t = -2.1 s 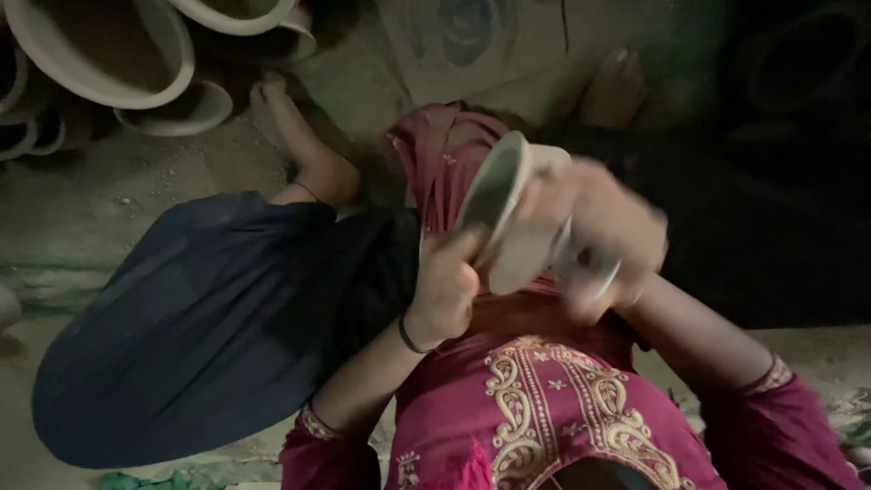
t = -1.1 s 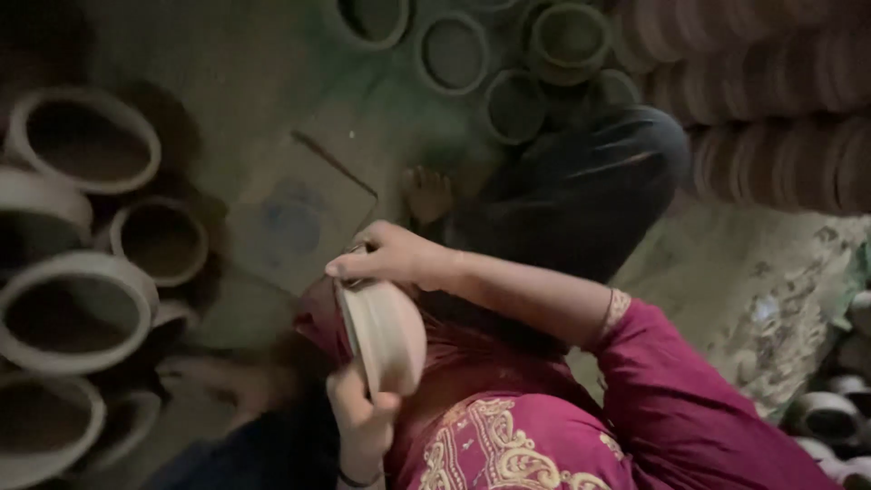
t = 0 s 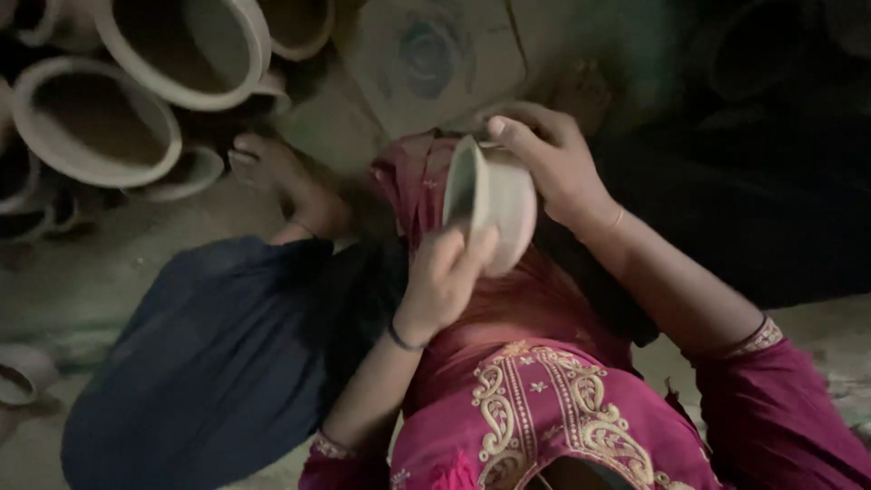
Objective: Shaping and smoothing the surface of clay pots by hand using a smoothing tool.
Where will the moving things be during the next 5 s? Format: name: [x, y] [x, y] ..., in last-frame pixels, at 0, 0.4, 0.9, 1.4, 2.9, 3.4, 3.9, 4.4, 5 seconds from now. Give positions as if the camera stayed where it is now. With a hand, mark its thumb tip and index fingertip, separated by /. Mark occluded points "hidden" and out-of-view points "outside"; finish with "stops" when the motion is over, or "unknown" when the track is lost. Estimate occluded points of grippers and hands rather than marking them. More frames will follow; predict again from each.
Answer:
small clay pot: [490, 207] [467, 77] [485, 51] [469, 34] [475, 67] [460, 43] [473, 56] [467, 96] [474, 51]
metal ring smoothing tool: [490, 140] hidden hidden hidden hidden [536, 28] [507, 7] [528, 3] outside
left hand: [489, 234]/[496, 242] [519, 111]/[498, 102] [500, 107]/[515, 82] [486, 74]/[485, 70] [506, 116]/[507, 116] [471, 69]/[454, 23] [517, 68]/[499, 15] [519, 117]/[523, 123] [495, 92]/[502, 35]
right hand: [500, 122]/[478, 142] [610, 4]/outside [469, 2]/outside outside [440, 60]/[434, 25] [544, 12]/outside outside [411, 90]/[403, 54] [522, 61]/[524, 30]

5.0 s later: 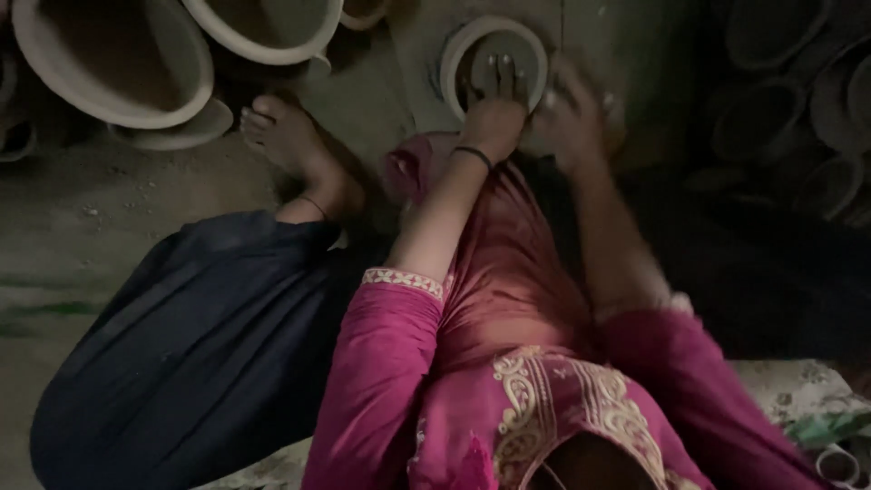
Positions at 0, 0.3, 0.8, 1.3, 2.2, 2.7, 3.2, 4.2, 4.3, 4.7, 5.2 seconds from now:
small clay pot: hidden hidden hidden hidden hidden hidden hidden outside outside [584, 72] [578, 151]
metal ring smoothing tool: [580, 43] [591, 44] [534, 32] hidden hidden hidden hidden hidden hidden [697, 59] [663, 70]
left hand: [504, 114]/[524, 64] [485, 125]/[505, 69] [498, 129]/[515, 73] [509, 123]/[505, 129] outside unknown
right hand: [540, 92]/[544, 65] [605, 39]/[582, 21] [543, 16]/[521, 7] [431, 77]/[434, 50] [611, 56]/[607, 59] [624, 16]/[631, 22] outside outside outside [759, 40]/[641, 13] [714, 36]/[625, 67]

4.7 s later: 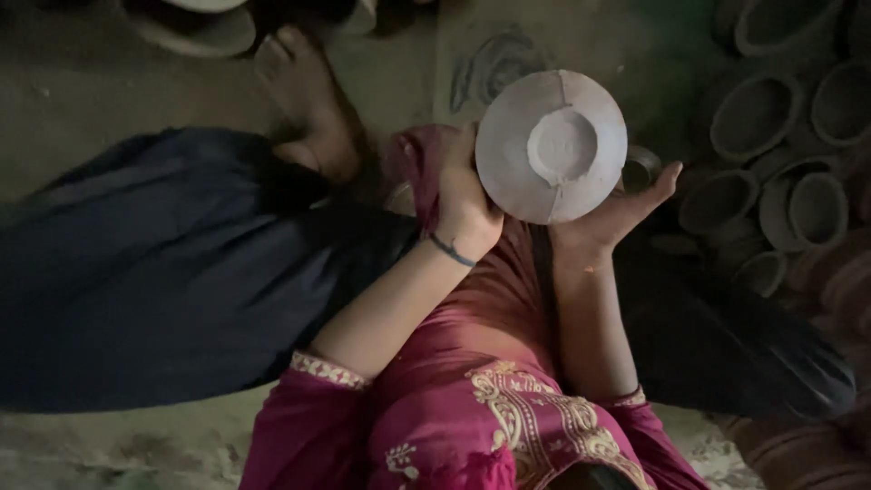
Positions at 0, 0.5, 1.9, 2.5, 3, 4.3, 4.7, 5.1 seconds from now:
small clay pot: [551, 147] [531, 212] [501, 103] [509, 82] [505, 91] [493, 109] [489, 98] [496, 146]
metal ring smoothing tool: [637, 170] [611, 169] [579, 89] [569, 95] [564, 102] [565, 100] [558, 101] [602, 109]
left hand: [465, 126]/[493, 119] [446, 132]/[496, 151] [448, 28]/[463, 18] [443, 36]/[454, 12] [436, 36]/[442, 13] [452, 33]/[477, 44] [513, 141]/[503, 120] [465, 80]/[480, 94]
right hand: [683, 173]/[606, 118] [654, 158]/[584, 155] [613, 68]/[576, 56] [602, 94]/[563, 78] [595, 80]/[573, 84] [596, 98]/[555, 80] [587, 95]/[551, 85] [624, 116]/[608, 80]

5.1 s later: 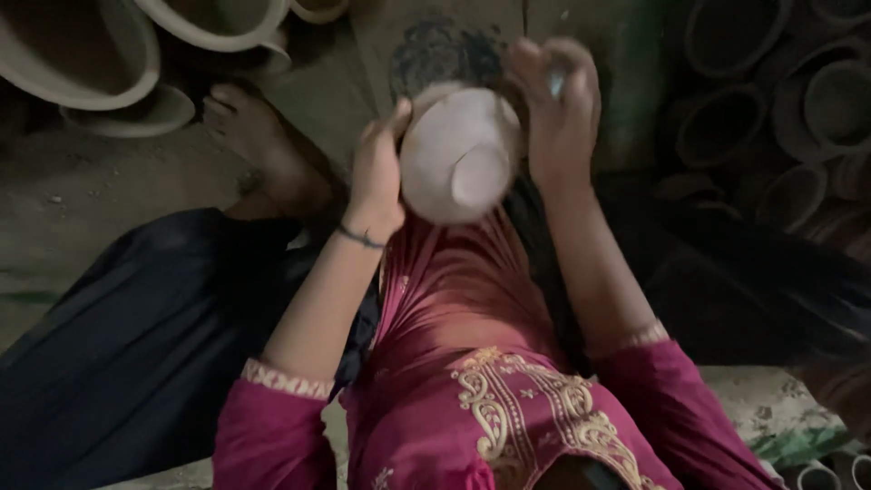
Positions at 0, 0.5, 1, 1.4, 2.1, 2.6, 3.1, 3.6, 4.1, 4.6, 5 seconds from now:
small clay pot: [460, 154] [469, 237] [485, 220] [460, 232] [433, 240] [467, 199] [462, 222] [472, 138] [486, 244] [491, 220] [478, 173]
metal ring smoothing tool: [557, 82] [524, 246] [556, 165] [530, 251] [490, 185] [549, 217] [454, 277] [555, 125] [527, 286] [553, 175] [583, 214]
left hand: [404, 103]/[428, 108] [452, 166]/[479, 181] [390, 166]/[427, 160] [395, 169]/[432, 158] [384, 171]/[411, 178] [383, 138]/[434, 136] [441, 168]/[454, 172] [391, 130]/[425, 96] [445, 164]/[458, 179] [423, 132]/[454, 139] [375, 117]/[430, 107]
right hand: [581, 84]/[558, 46] [492, 279]/[484, 231] [564, 164]/[522, 136] [502, 263]/[501, 213] [476, 214]/[447, 172] [530, 222]/[538, 168] [446, 296]/[426, 266] [572, 123]/[548, 82] [498, 300]/[499, 264] [552, 206]/[515, 141] [570, 213]/[584, 141]

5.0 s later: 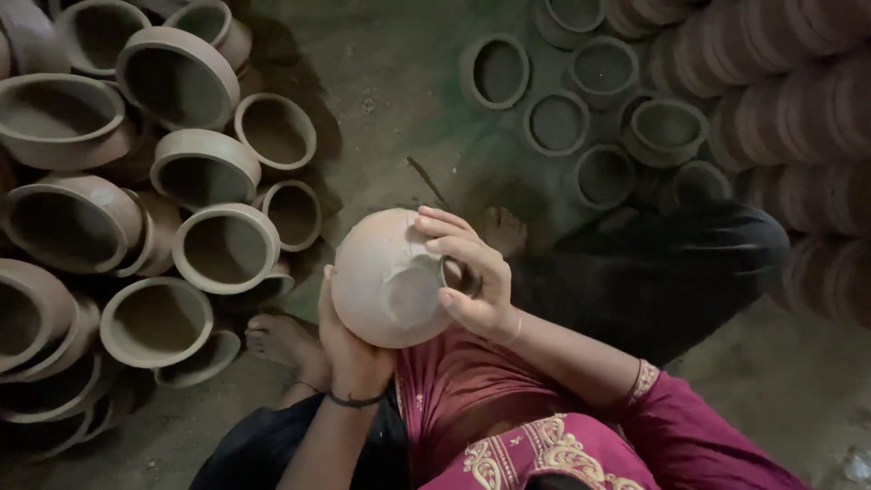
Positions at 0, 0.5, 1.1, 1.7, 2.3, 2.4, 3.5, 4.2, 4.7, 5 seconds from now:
small clay pot: [396, 278] [430, 316] [404, 284] [403, 248] [419, 266] [409, 267] [416, 249] [429, 261] [433, 256] [445, 263]
metal ring smoothing tool: [459, 275] [449, 330] [448, 292] [415, 295] [452, 246] [442, 287] [451, 287] [493, 259] [498, 293] [493, 291]
left hand: [327, 272]/[365, 250] [384, 276]/[406, 280] [341, 259]/[373, 256] [403, 284]/[379, 265] [362, 265]/[386, 258] [353, 256]/[382, 243] [347, 248]/[392, 225] [357, 254]/[401, 230] [391, 277]/[410, 251] [379, 270]/[425, 244]
right hand: [447, 278]/[435, 233] [435, 357]/[418, 330] [426, 325]/[411, 283] [389, 312]/[381, 265] [440, 249]/[421, 199] [424, 308]/[409, 251] [425, 302]/[427, 253] [492, 281]/[477, 207] [484, 316]/[477, 254] [485, 309]/[475, 244]

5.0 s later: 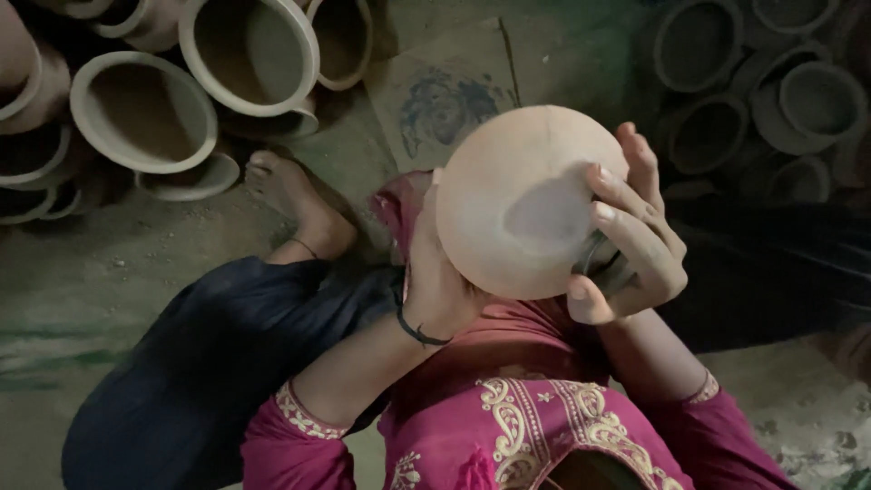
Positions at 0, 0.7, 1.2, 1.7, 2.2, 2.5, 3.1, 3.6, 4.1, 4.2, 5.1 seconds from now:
small clay pot: [532, 201] [521, 213] [508, 208] [493, 195] [510, 196] [517, 197] [527, 201] [526, 181] [516, 204] [517, 204] [499, 205]
metal ring smoothing tool: [604, 263] [587, 259] [551, 263] [534, 249] [565, 279] [558, 271] [580, 166] [658, 262] [529, 246] [532, 245] [587, 222]
left hand: [436, 180]/[496, 165] [490, 228]/[489, 244] [479, 218]/[476, 261] [470, 191]/[464, 238] [438, 166]/[451, 206] [443, 171]/[451, 221] [461, 200]/[461, 235] [550, 218]/[510, 234] [473, 186]/[498, 206] [480, 190]/[505, 215] [497, 205]/[492, 222]
right hand: [581, 279]/[604, 198] [558, 239]/[641, 183] [508, 245]/[555, 207] [506, 230]/[534, 185] [522, 273]/[574, 218] [518, 246]/[565, 209] [556, 172]/[549, 133] [654, 288]/[668, 190] [496, 235]/[540, 190] [508, 235]/[542, 190] [583, 223]/[610, 148]

